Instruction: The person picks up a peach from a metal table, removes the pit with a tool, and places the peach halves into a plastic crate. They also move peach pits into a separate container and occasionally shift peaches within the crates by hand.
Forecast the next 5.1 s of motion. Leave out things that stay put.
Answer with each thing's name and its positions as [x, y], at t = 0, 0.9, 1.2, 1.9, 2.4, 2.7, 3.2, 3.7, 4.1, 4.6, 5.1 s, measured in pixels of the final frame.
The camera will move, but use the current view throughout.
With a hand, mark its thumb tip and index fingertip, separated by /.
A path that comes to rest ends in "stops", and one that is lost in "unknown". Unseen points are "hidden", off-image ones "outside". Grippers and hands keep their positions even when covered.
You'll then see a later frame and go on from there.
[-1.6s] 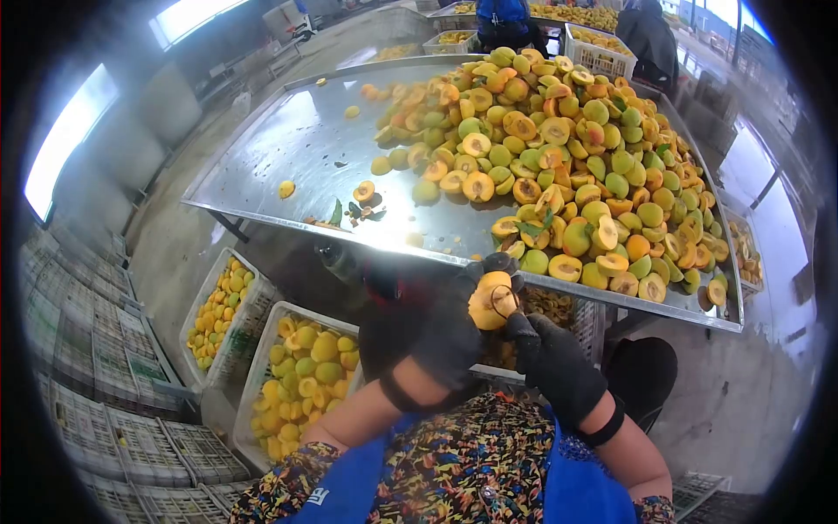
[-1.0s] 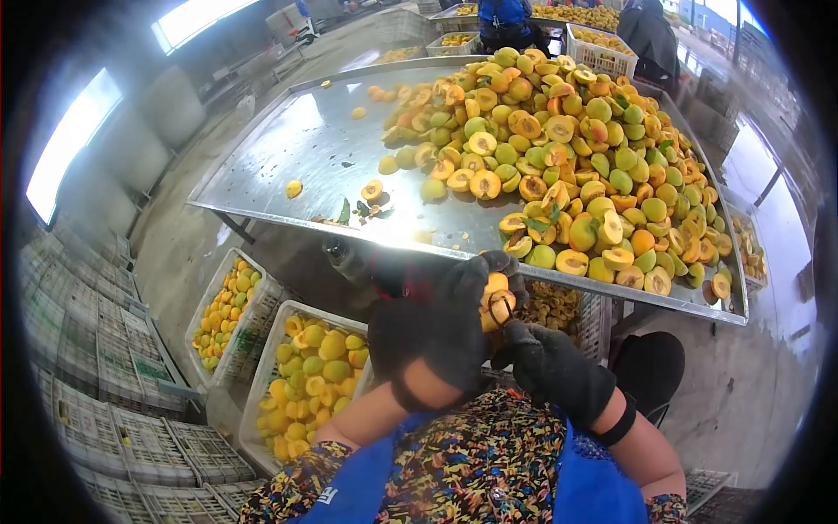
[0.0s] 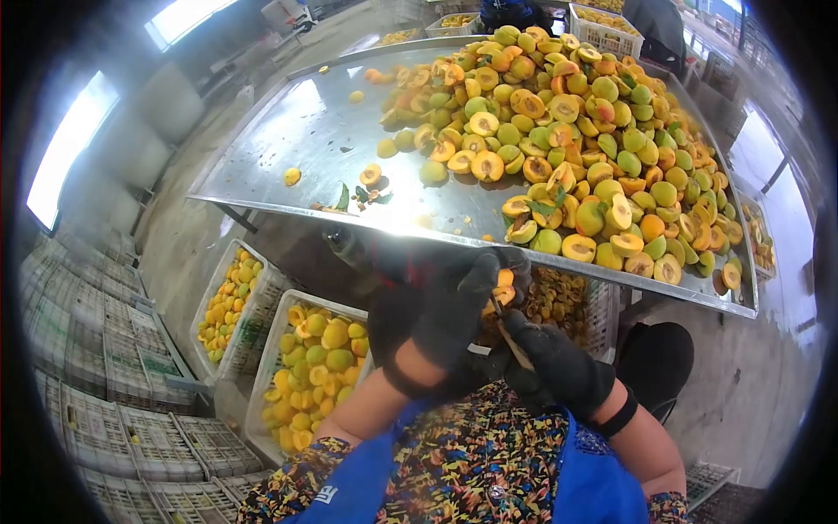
wooden-handled pitting tool: [508, 335] [538, 331] [537, 324] [535, 334] [510, 331] [533, 306] [503, 292] [464, 275] [453, 298] [464, 325] [475, 353]
yellow peach half: [500, 290] [522, 282] [534, 284] [268, 393] hidden hidden hidden hidden hidden hidden hidden
red-blushed peach half: [487, 165] [487, 165] [487, 165] [487, 165] [487, 165] [487, 165] [471, 202] [442, 265] [441, 288] [448, 281] [456, 292]
left hand: [501, 263]/[511, 258] [542, 267]/[537, 263] [545, 272]/[553, 275] [252, 383]/[260, 377] [318, 374]/[304, 357] [366, 244]/[365, 234] [495, 197]/[486, 187] [428, 258]/[426, 226] [423, 275]/[429, 250] [438, 264]/[441, 245] [441, 291]/[467, 273]
right hand: [519, 318]/[490, 349] [538, 301]/[521, 346] [540, 305]/[540, 348] [538, 312]/[529, 335] [511, 310]/[503, 345] [527, 302]/[533, 327] [595, 296]/[588, 305] [472, 279]/[469, 310] [448, 306]/[453, 319] [454, 370]/[438, 322] [501, 334]/[451, 351]

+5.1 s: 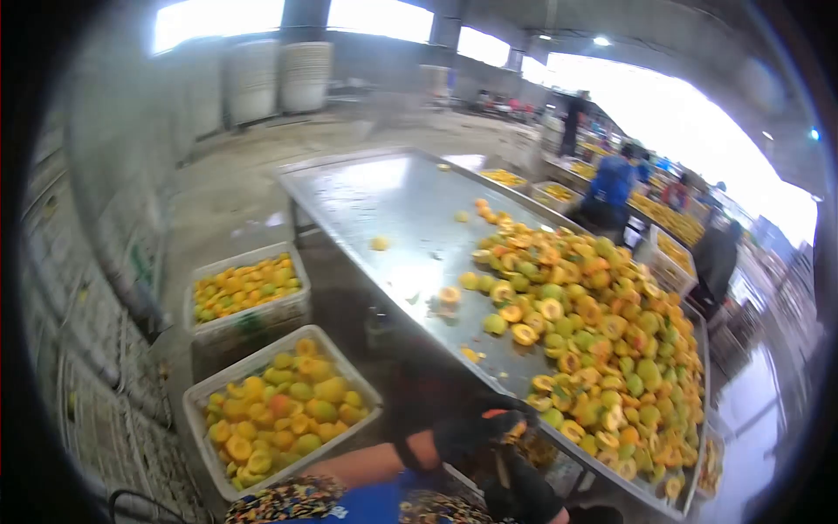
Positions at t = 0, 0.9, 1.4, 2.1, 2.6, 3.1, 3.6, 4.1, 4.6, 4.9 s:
wooden-handled pitting tool: [501, 465] [529, 466] [541, 455] [525, 456] hidden hidden hidden [522, 470] [537, 470] [561, 434]
red-blushed peach half: [505, 422] [517, 431] [546, 429] [536, 428] [524, 396] [288, 368] [281, 402] hidden hidden hidden
left hand: [522, 417]/[533, 414] [532, 423]/[532, 423] [547, 401]/[563, 414] [556, 401]/[560, 416] [536, 396]/[543, 388] [291, 368]/[291, 359] [290, 411]/[285, 399] [369, 398]/[368, 393] [553, 391]/[551, 374] [553, 377]/[554, 374]
right hand: [528, 459]/[481, 458] [541, 451]/[519, 470] [553, 447]/[540, 475] [539, 446]/[525, 465] [533, 494]/[531, 481] [516, 469]/[516, 480] [499, 466]/[502, 481] [518, 466]/[518, 482] [535, 470]/[539, 474] [558, 443]/[550, 445]

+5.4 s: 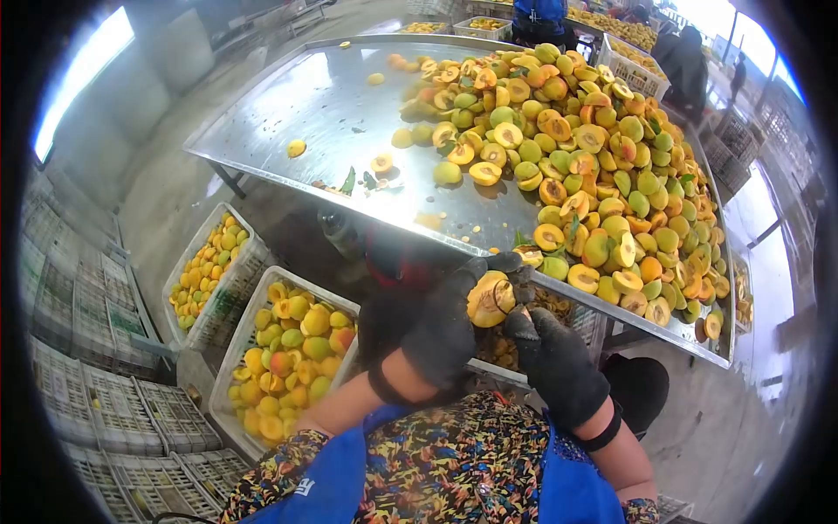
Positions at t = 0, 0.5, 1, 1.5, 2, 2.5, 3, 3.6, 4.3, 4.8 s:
wooden-handled pitting tool: [516, 309] [510, 331] [482, 350] [518, 360] [503, 365] [534, 362] [554, 345] [575, 325] [521, 310] [509, 320]
yellow peach half: [490, 300] [486, 312] [499, 322] [496, 320] [507, 316] [523, 326] [285, 330] hidden hidden hidden
yellow peach half: [484, 173] [484, 173] [484, 173] [484, 173] [484, 173] [484, 173] [484, 173] [491, 213] [500, 295] [493, 307]
left hand: [494, 277]/[512, 260] [495, 302]/[505, 282] [509, 293]/[523, 298] [506, 289]/[531, 289] [507, 274]/[527, 289] [524, 285]/[542, 299] [288, 334]/[291, 320] [484, 164]/[472, 153] [499, 281]/[510, 262] [501, 299]/[503, 276]
right hand: [519, 324]/[520, 325] [499, 347]/[500, 338] [495, 379]/[485, 366] [529, 333]/[501, 389] [516, 337]/[484, 376] [547, 336]/[533, 379] [552, 362]/[550, 340] [569, 325]/[565, 347] [523, 314]/[511, 325] [508, 325]/[491, 343]

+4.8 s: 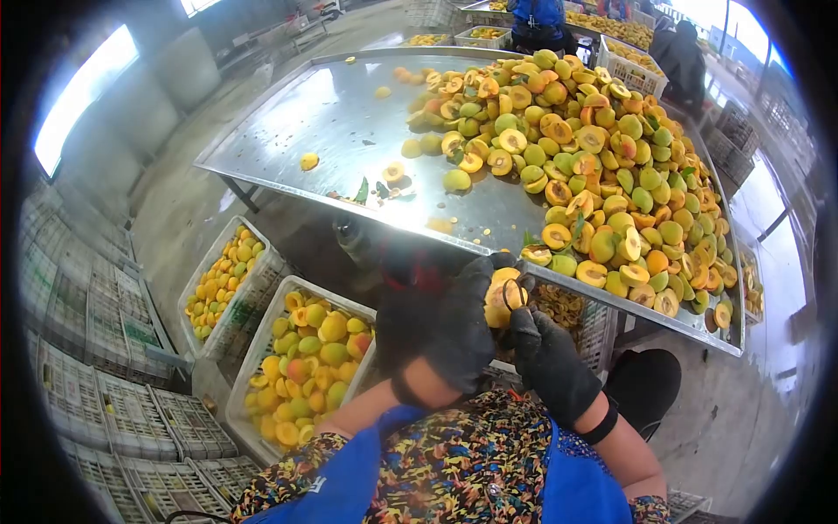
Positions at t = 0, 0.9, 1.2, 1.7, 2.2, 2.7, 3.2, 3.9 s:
wooden-handled pitting tool: [520, 309] [517, 348] [570, 325] [525, 358] [563, 337] [541, 338] [517, 340] [569, 272]
yellow peach half: [504, 299] [518, 303] [509, 280] [528, 308] [520, 280] [232, 410] hidden hidden
green-skinned peach half: [457, 181] [457, 181] [457, 181] [457, 181] [457, 181] [457, 181] [457, 181] [512, 213]
left hand: [511, 288]/[512, 267] [512, 278]/[521, 274] [504, 267]/[515, 254] [530, 285]/[539, 283] [498, 251]/[511, 253] [238, 407]/[224, 408] [242, 359]/[235, 356] [511, 205]/[519, 194]
right hand: [519, 312]/[504, 333] [526, 328]/[516, 376] [574, 314]/[549, 348] [531, 333]/[514, 370] [555, 350]/[555, 327] [511, 320]/[509, 350] [514, 318]/[513, 354] [572, 283]/[559, 295]

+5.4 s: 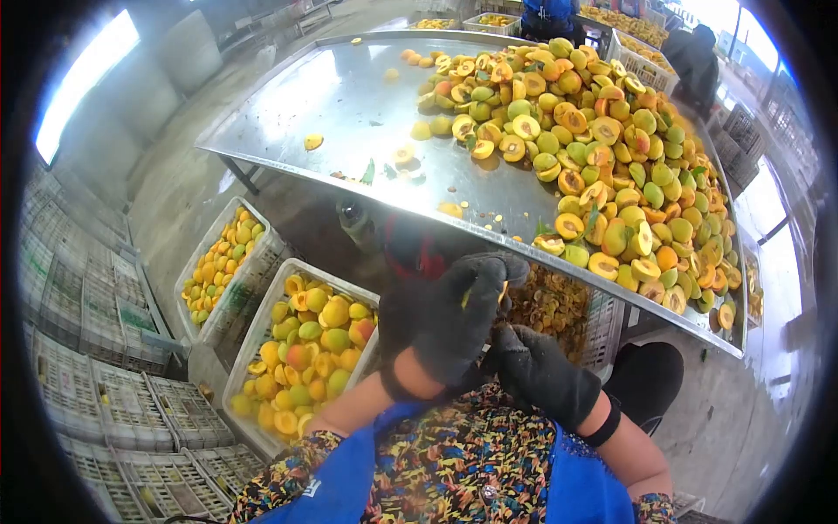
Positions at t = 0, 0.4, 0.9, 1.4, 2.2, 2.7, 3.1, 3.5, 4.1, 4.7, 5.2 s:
wooden-handled pitting tool: [499, 330] [516, 355] [519, 350] [578, 330] [521, 325] [531, 323] [537, 322] [542, 320] [554, 303] [567, 282] [537, 298]
green-skinned peach half: [487, 295] [505, 314] [519, 309] [510, 270] [481, 281] [258, 402] hidden hidden hidden hidden hidden
yellow-green peach half: hidden hidden hidden hidden hidden hidden hidden hidden hidden [526, 216] [516, 284]
left hand: [499, 269]/[514, 268] [523, 281]/[535, 298] [526, 282]/[537, 295] [525, 249]/[522, 237] [488, 257]/[490, 244] [232, 400]/[239, 387] [280, 420]/[264, 418] [290, 334]/[277, 320] [541, 128]/[519, 109] [545, 215]/[537, 200] [528, 269]/[535, 247]
right hand: [505, 327]/[486, 361] [523, 326]/[503, 383] [526, 326]/[516, 382] [587, 315]/[573, 336] [515, 331]/[524, 333] [478, 320]/[489, 347] [452, 339]/[459, 351] [534, 324]/[544, 339] [582, 346]/[572, 327] [572, 294]/[561, 301] [541, 305]/[535, 320]

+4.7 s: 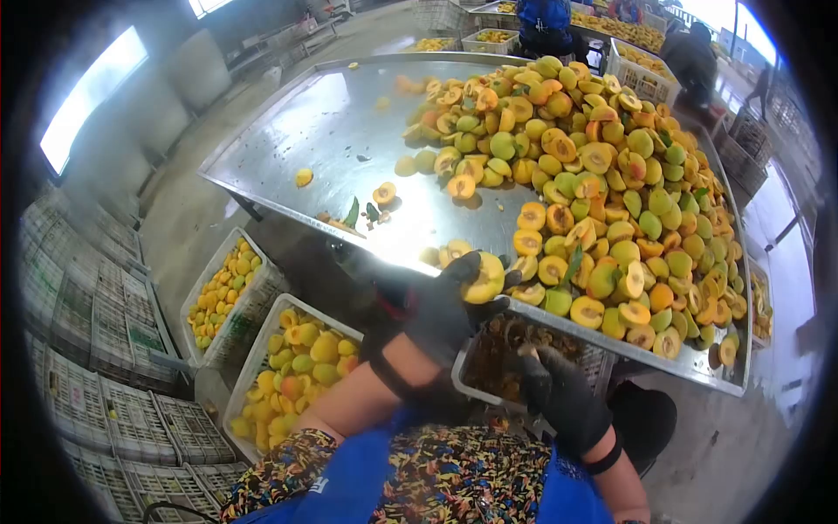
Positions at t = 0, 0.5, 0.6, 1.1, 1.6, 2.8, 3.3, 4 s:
wooden-handled pitting tool: [525, 347] [488, 365] [488, 367] [470, 393] [469, 424] [442, 389] [472, 390] [500, 389]
yellow-green peach half: [482, 278] [461, 354] [461, 360] [462, 375] [455, 369] [401, 356] [263, 413] hidden
left hand: [501, 278]/[497, 258] [471, 343]/[485, 316] [480, 357]/[482, 320] [476, 357]/[483, 335] [485, 359]/[491, 344] [406, 345]/[401, 324] [253, 406]/[254, 396] [251, 424]/[231, 416]
right hand: [527, 362]/[520, 365] [487, 376]/[489, 384] [486, 380]/[488, 389] [477, 395]/[452, 421] [479, 398]/[453, 441] [438, 402]/[448, 392] [490, 398]/[517, 395] [488, 394]/[513, 399]

